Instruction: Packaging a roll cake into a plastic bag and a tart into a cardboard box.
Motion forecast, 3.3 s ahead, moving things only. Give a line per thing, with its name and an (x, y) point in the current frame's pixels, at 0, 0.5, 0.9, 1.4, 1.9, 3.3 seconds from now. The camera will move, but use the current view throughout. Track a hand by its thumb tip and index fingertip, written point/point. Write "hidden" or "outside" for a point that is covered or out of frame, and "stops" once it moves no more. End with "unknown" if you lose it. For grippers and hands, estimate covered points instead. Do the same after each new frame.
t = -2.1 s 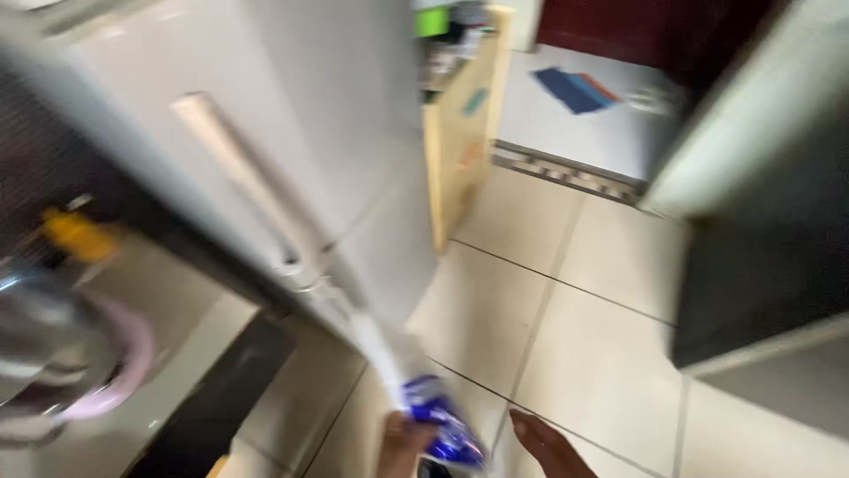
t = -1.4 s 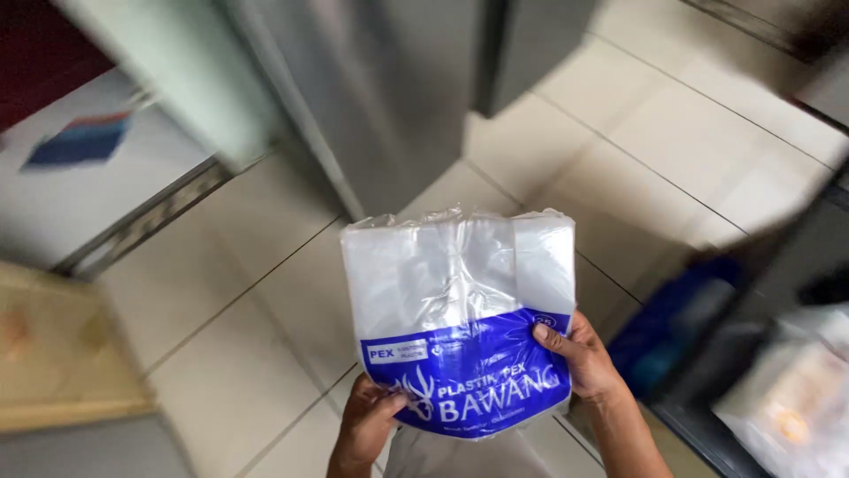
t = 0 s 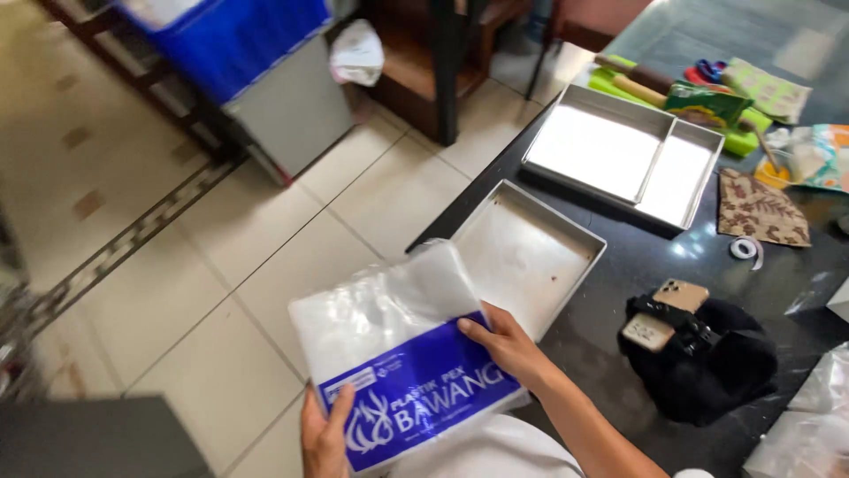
blue-labelled pack of plastic bags: (405, 356) (410, 262) (440, 192) (519, 87) (551, 63) (762, 111)
left hand: (350, 388)/(340, 364) (345, 265)/(350, 244) (376, 156)/(386, 157) (477, 40)/(481, 53) (563, 5)/(560, 20) outside
right hand: (463, 324)/(453, 319) (463, 251)/(458, 249) (475, 162)/(475, 164) (558, 59)/(561, 62) (583, 47)/(591, 65) (690, 91)/(686, 97)

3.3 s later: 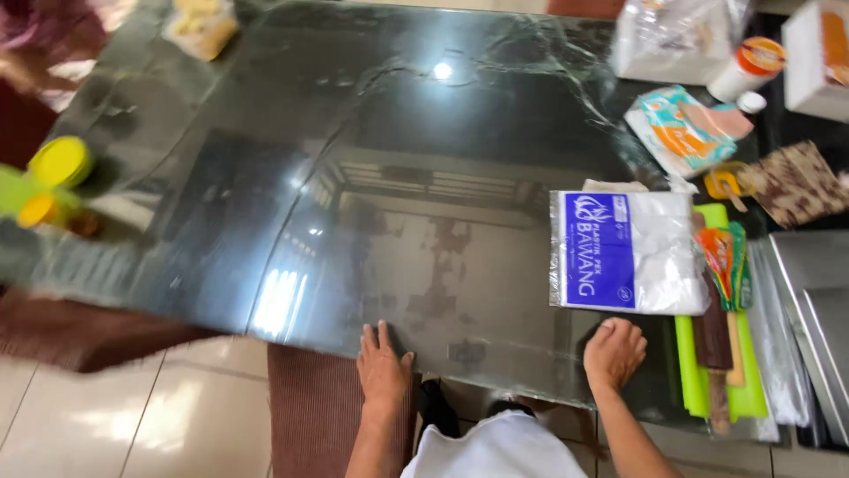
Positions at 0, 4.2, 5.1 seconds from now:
right hand: (610, 324)/(614, 324) (607, 364)/(597, 377) (604, 292)/(618, 273)

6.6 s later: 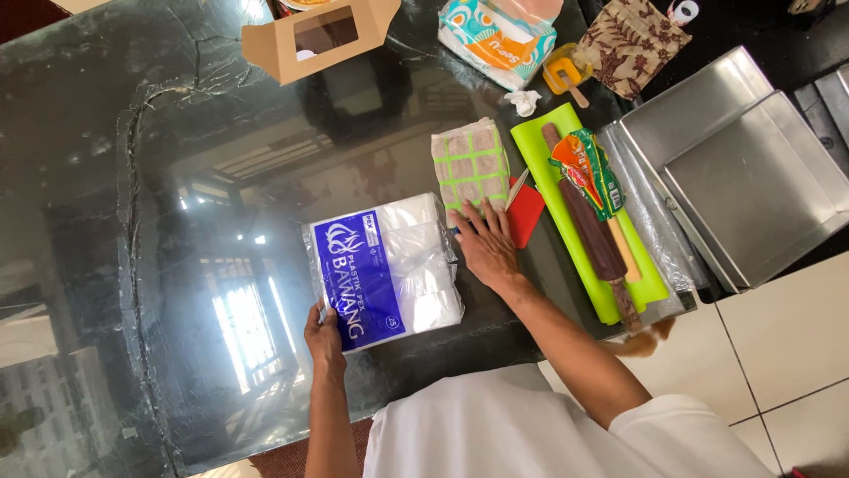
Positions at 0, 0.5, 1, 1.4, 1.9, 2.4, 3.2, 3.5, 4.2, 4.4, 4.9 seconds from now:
blue-labelled pack of plastic bags: (385, 272) (385, 273) (411, 257) (490, 213) (487, 209) (486, 213) (488, 215) (489, 217) (499, 206) stops
clear plastic bag: hidden hidden hidden hidden hidden hidden hidden hidden (571, 205) (606, 198) outside
green checked cloth: (470, 166) (510, 119) stops
blue and red scissors: (494, 210) (518, 230) (518, 230) hidden hidden hidden hidden hidden hidden hidden hidden
left hand: (331, 310)/(328, 298) (335, 310)/(335, 298) (352, 294)/(346, 282) (425, 241)/(404, 216) (471, 275)/(469, 244) (471, 277)/(469, 247) (469, 279)/(469, 247) (469, 279)/(469, 247) (450, 264)/(444, 226) (448, 265)/(443, 225) (458, 263)/(447, 229)
right hand: (458, 237)/(454, 211) (463, 250)/(468, 241) (462, 244)/(466, 245) (561, 233)/(569, 225) (536, 236)/(547, 217) (539, 229)/(542, 228) (541, 226)/(543, 211) (540, 229)/(544, 218) (581, 202)/(581, 202) (675, 176)/(681, 178) (581, 202)/(575, 208)

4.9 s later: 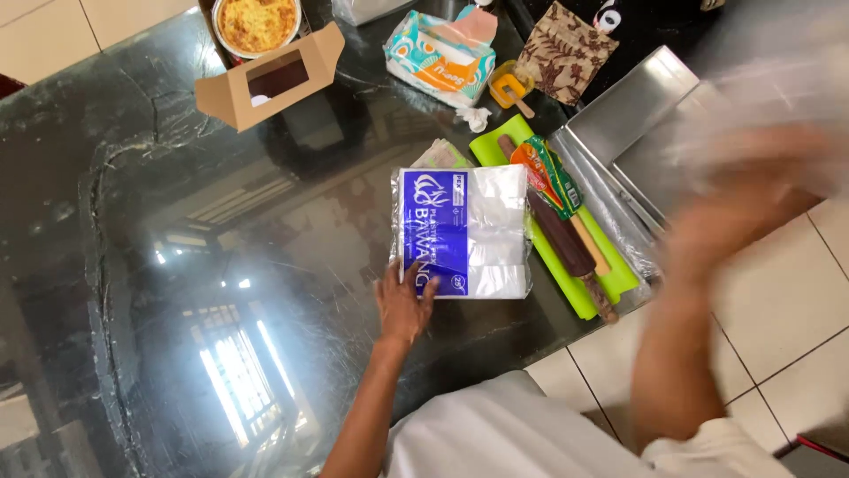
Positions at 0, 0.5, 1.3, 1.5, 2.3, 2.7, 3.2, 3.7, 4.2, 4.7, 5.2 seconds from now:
clear plastic bag: (756, 119) (391, 305) (397, 319) (393, 321) (365, 320) (368, 317) (397, 307) (405, 306) (382, 262) (371, 276) (372, 276)
left hand: (431, 291)/(417, 259) (376, 300)/(378, 277) (316, 302)/(330, 281) (312, 303)/(322, 279) (370, 302)/(376, 303) (393, 311)/(395, 304) (332, 316)/(342, 313) (392, 310)/(330, 275) (284, 278)/(279, 284) (332, 312)/(290, 261) (295, 322)/(303, 320)
right hand: (533, 224)/(529, 229) (449, 293)/(440, 284) (484, 265)/(477, 260) (480, 289)/(459, 285) (408, 308)/(413, 311) (403, 314)/(408, 310) (466, 256)/(464, 259) (443, 283)/(428, 261) (497, 217)/(510, 199) (478, 262)/(458, 237) (492, 229)/(485, 239)

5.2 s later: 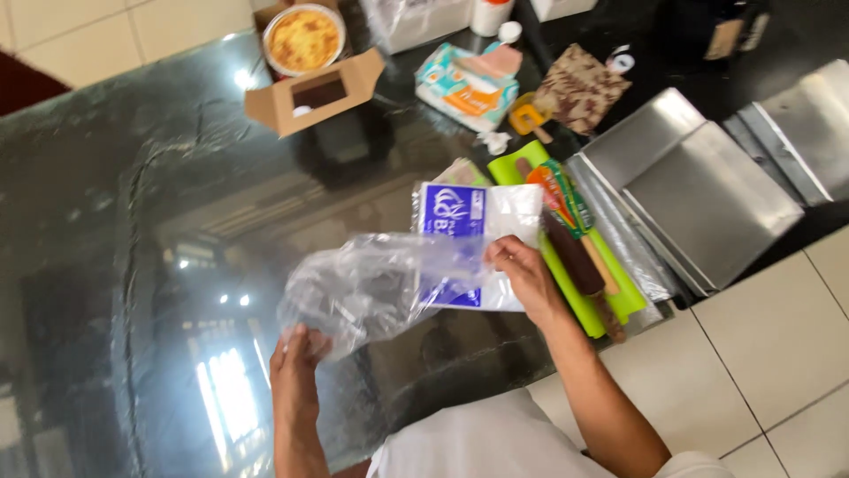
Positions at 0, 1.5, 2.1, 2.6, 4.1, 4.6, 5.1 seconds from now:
clear plastic bag: (378, 289) (268, 274) (353, 332) (359, 339) (370, 349) hidden hidden
left hand: (300, 330)/(307, 329) (215, 346)/(219, 334) (270, 350)/(222, 305) (283, 378)/(251, 334) (328, 354)/(336, 351) unknown
right hand: (494, 250)/(487, 260) (351, 221)/(347, 230) (450, 247)/(440, 246) (413, 301)/(397, 293) (436, 261)/(416, 253) (542, 48)/(611, 8) (531, 20)/outside

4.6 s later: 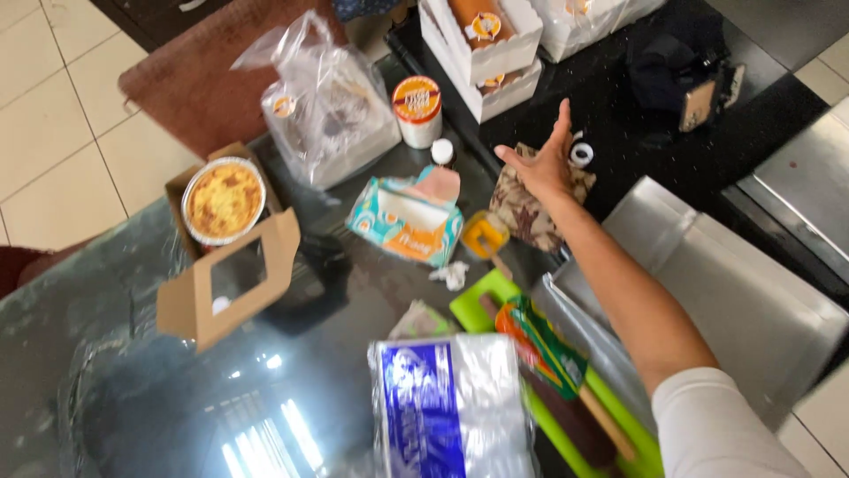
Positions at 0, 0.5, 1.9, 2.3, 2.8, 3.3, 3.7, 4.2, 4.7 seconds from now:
stacked roll cake boxes: (482, 46) (482, 46) (517, 138) (525, 143) (542, 160) (545, 263) (473, 372) outside outside
right hand: (500, 151)/(569, 101) (484, 115)/(557, 61) (550, 230)/(595, 180) (586, 110)/(552, 120) (610, 146)/(556, 154) (535, 259)/(477, 262) (436, 448)/(392, 426) outside outside

